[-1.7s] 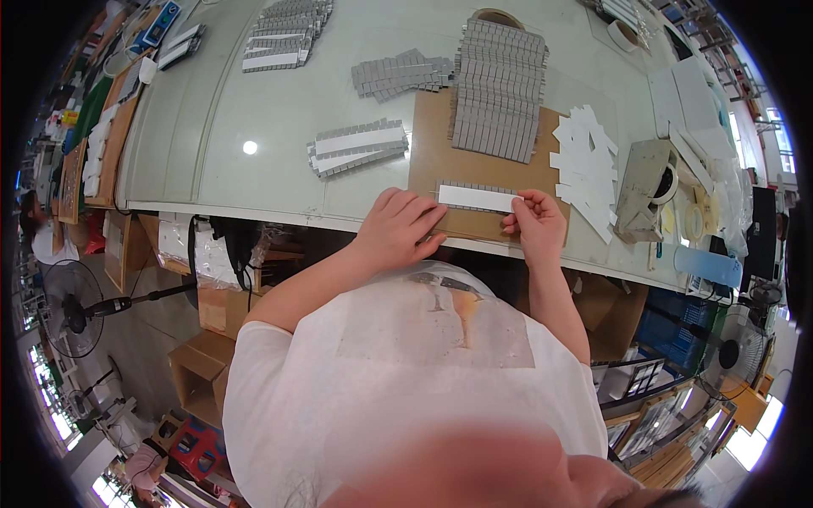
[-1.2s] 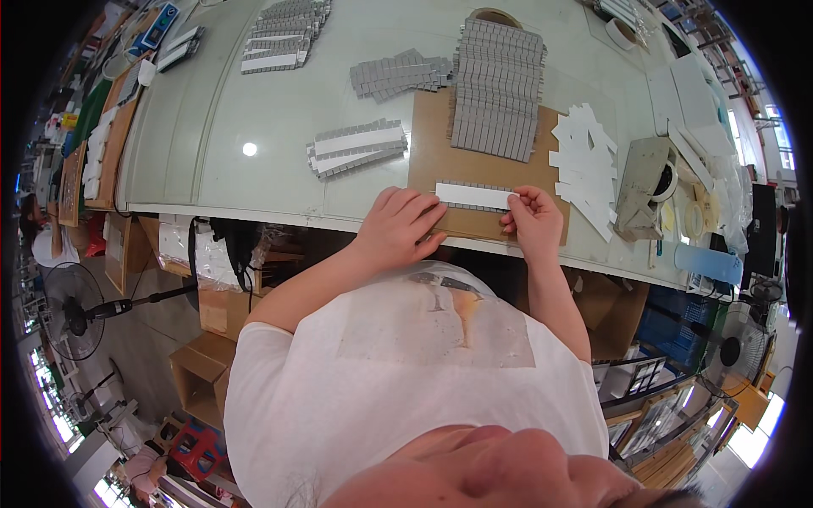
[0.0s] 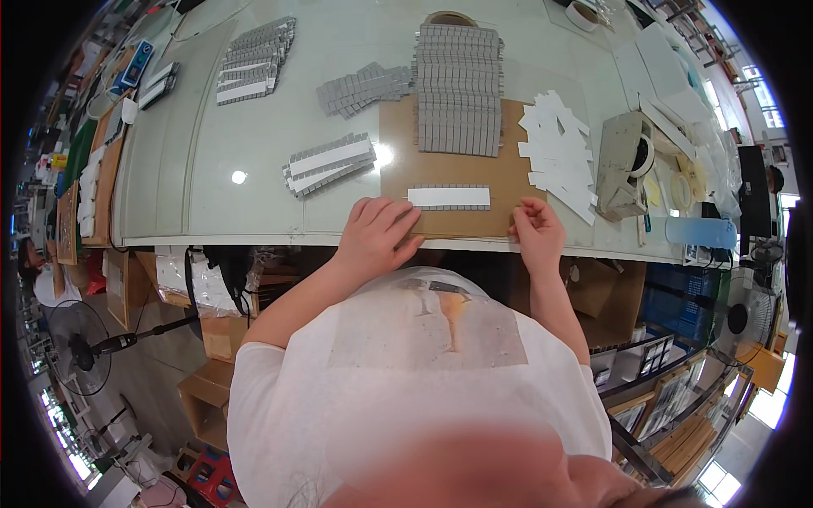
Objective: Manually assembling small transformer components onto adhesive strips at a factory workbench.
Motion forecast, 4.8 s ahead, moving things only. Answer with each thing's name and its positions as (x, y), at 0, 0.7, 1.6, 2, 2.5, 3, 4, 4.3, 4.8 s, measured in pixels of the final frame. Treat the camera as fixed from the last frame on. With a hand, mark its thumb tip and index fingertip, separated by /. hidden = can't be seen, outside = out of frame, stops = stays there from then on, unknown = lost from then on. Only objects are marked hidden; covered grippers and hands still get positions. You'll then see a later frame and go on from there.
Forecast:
left hand: (416, 238)/(417, 214) (413, 237)/(415, 213) (428, 255)/(422, 253) (440, 214)/(438, 206) (437, 206)/(425, 197) (439, 206)/(422, 198) (416, 244)/(419, 206) (409, 250)/(411, 211) (415, 243)/(410, 219)
right hand: (518, 210)/(522, 201) (639, 179)/(636, 181) (450, 253)/(451, 248) (482, 209)/(484, 208) (476, 206)/(483, 203) (488, 226)/(498, 203) (468, 230)/(475, 205) (615, 208)/(633, 202) (651, 196)/(655, 195)

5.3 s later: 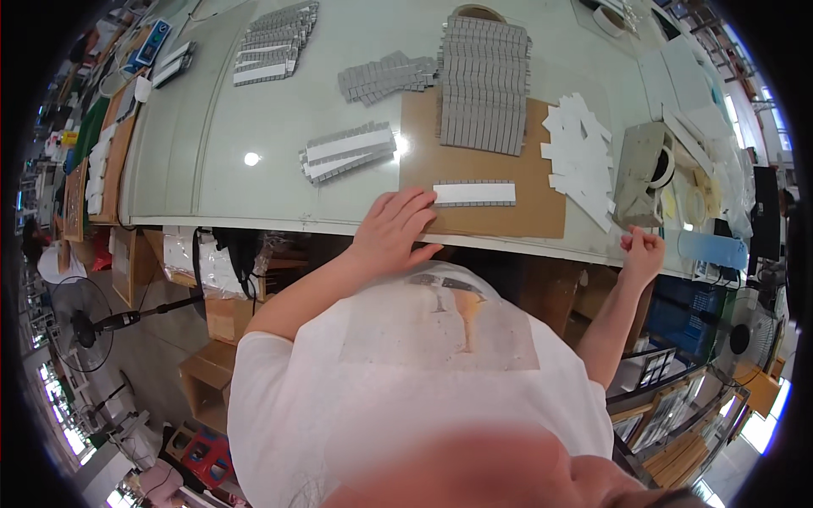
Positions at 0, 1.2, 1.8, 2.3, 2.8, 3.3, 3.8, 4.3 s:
gray segmented strip with white paper backing: (474, 193) (474, 193) (474, 193) (472, 193) (472, 192) (471, 192) (468, 196) (373, 184)
left hand: (434, 244)/(431, 214) (424, 243)/(423, 214) (435, 246)/(433, 214) (432, 246)/(429, 213) (430, 243)/(431, 210) (430, 243)/(434, 202) (408, 261)/(414, 243) (345, 197)/(353, 206)
right hand: (636, 227)/(639, 234) (641, 220)/(670, 214) (646, 240)/(675, 241) (497, 227)/(494, 211) (463, 222)/(447, 205) (449, 236)/(450, 205) (481, 229)/(491, 206) (517, 162)/(519, 153)

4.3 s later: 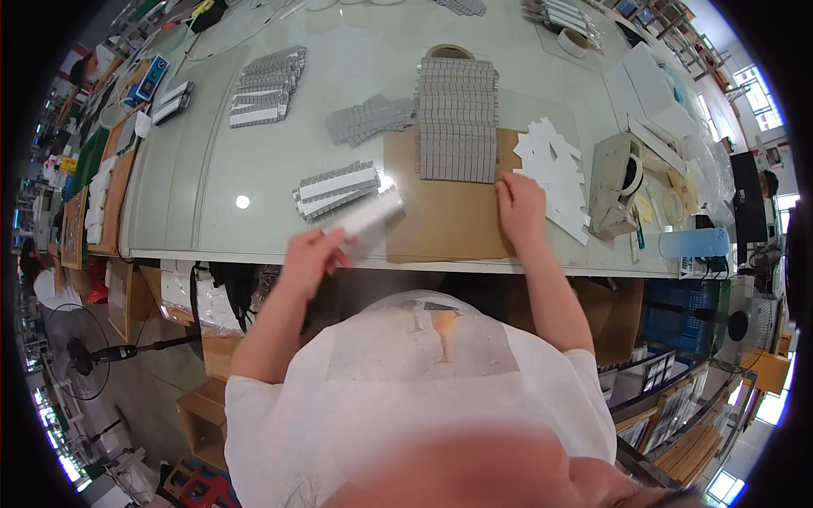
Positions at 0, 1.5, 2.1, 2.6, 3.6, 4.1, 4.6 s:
left hand: (339, 231)/(347, 240) (341, 201)/(336, 174) (338, 188)/(338, 156) (336, 184)/(333, 141) (337, 186)/(343, 155) (360, 202)/(365, 172) (366, 455)/(378, 458)
right hand: (496, 189)/(498, 181) (498, 177)/(500, 173) (498, 177)/(500, 172) (497, 177)/(499, 172) (495, 178)/(496, 173) (498, 180)/(498, 175) (505, 169)/(507, 169)

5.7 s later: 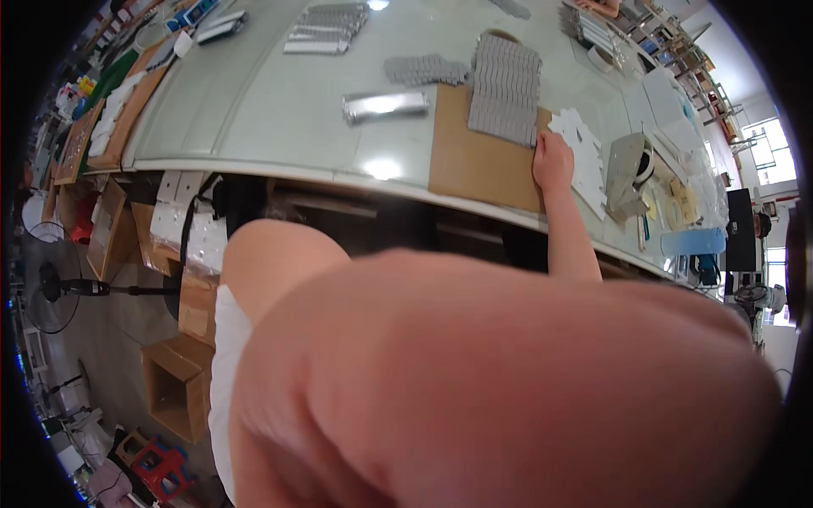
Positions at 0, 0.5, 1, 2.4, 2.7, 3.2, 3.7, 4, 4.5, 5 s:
gray segmented strip: hidden hidden hidden (517, 171) (513, 178) (505, 188) stops
left hand: (384, 404)/(409, 397) (386, 440)/(414, 429) (393, 410)/(421, 394) (470, 206)/(478, 186) (472, 204)/(478, 184) (468, 221)/(477, 197) (471, 218)/(478, 194) (470, 220)/(478, 196) (470, 218)/(478, 197) (473, 229)/(487, 200)
right hand: (537, 136)/(538, 137) (533, 140)/(535, 139) (530, 141)/(531, 140) (542, 194)/(551, 181) (516, 209)/(529, 189) (488, 211)/(495, 192) (489, 213)/(492, 196) (486, 213)/(489, 195) (492, 212)/(496, 197) (498, 210)/(502, 199)

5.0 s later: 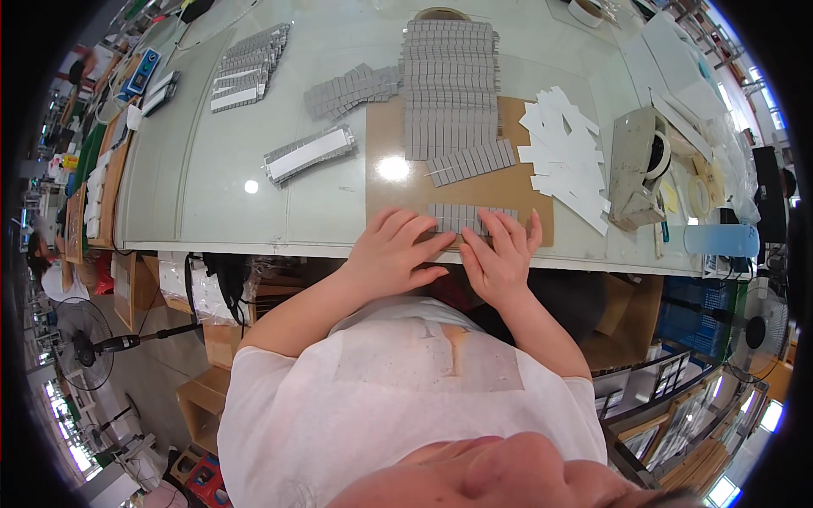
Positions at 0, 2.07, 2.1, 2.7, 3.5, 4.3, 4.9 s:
left hand: (439, 271)/(448, 238) (428, 259)/(427, 236) (428, 259)/(427, 236) (429, 261)/(432, 236) (428, 259)/(429, 236) (429, 260)/(434, 236) (435, 268)/(444, 238)
right hand: (465, 245)/(468, 231) (446, 255)/(444, 231) unknown

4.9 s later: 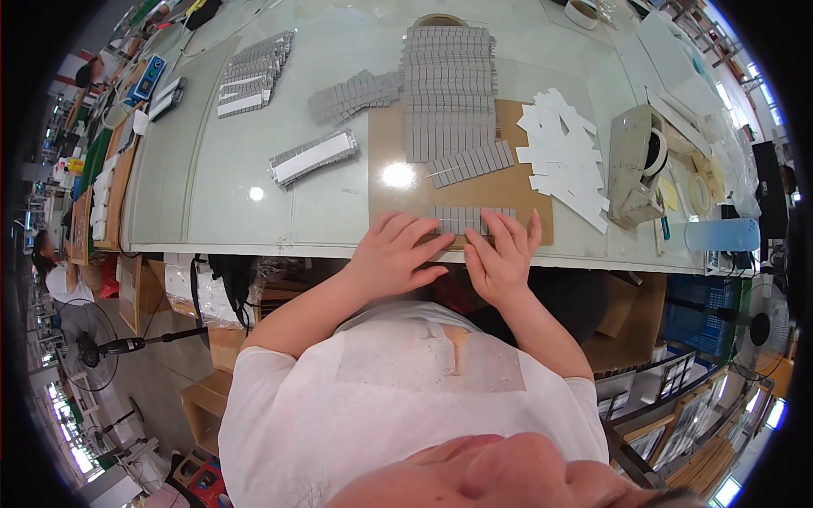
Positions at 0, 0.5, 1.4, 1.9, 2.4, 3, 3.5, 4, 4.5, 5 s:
left hand: (437, 268)/(445, 238) (440, 272)/(452, 236) (450, 270)/(457, 241) (458, 266)/(463, 236) (471, 270)/(480, 238) (473, 266)/(481, 237) (475, 275)/(493, 236) (475, 275)/(494, 236) (434, 266)/(442, 249) (473, 270)/(485, 245)
right hand: (467, 246)/(469, 231) (463, 247)/(465, 233) (488, 247)/(488, 234) (485, 247)/(484, 234) (509, 241)/(510, 237) (494, 249)/(493, 234) unknown

